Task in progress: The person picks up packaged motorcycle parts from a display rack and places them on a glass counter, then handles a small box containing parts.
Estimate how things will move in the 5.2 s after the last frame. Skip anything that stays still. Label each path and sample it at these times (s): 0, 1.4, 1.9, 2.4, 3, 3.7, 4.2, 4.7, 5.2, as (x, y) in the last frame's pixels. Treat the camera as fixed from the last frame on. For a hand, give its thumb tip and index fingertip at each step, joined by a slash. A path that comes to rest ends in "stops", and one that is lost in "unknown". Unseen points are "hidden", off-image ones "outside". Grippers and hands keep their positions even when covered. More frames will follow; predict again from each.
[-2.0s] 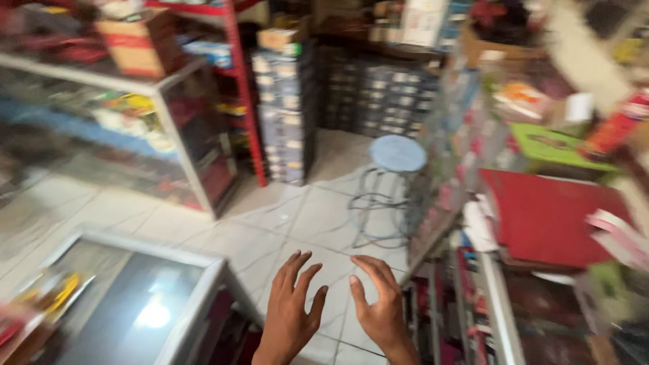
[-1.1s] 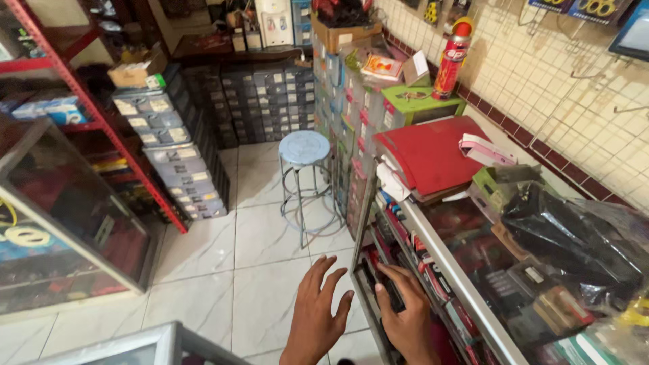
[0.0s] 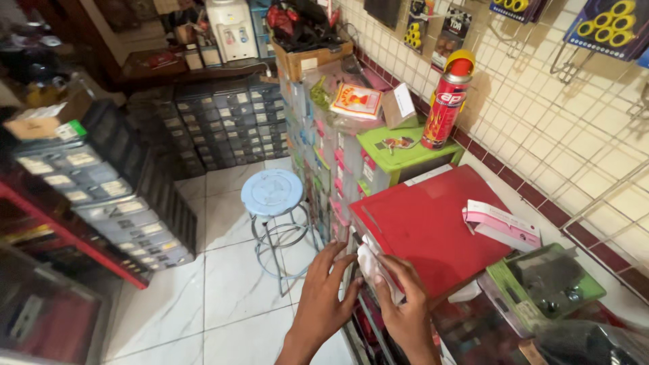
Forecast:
black TDR roller blister pack: (452, 36) (452, 36) (452, 36) (453, 51) (452, 47) (438, 50) (427, 47) (400, 69) (314, 126)
left hand: (360, 282)/(354, 257) (313, 121)/(327, 123) (386, 47)/(399, 49) (422, 34)/(436, 41) (415, 22)/(439, 34) (425, 21)/(431, 42) (426, 18)/(431, 44) (394, 48)/(398, 62) (305, 130)/(306, 115)
right hand: (381, 277)/(383, 257) (355, 113)/(374, 94) (401, 65)/(441, 49) (416, 69)/(455, 51) (422, 64)/(459, 54) (410, 64)/(438, 43) (395, 63)/(419, 39) (374, 88)/(397, 56) (308, 136)/(318, 125)

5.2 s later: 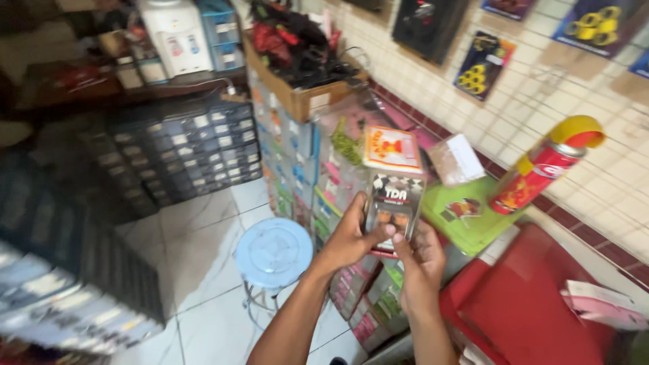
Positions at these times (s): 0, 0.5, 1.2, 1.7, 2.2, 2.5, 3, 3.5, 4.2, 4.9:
black TDR roller blister pack: (392, 213) (285, 317) outside outside hidden hidden hidden hidden hidden hidden
left hand: (393, 228)/(385, 200) (291, 329)/(289, 305) outside outside unknown
right hand: (396, 235)/(404, 216) (303, 321)/(298, 305) outside outside outside unknown

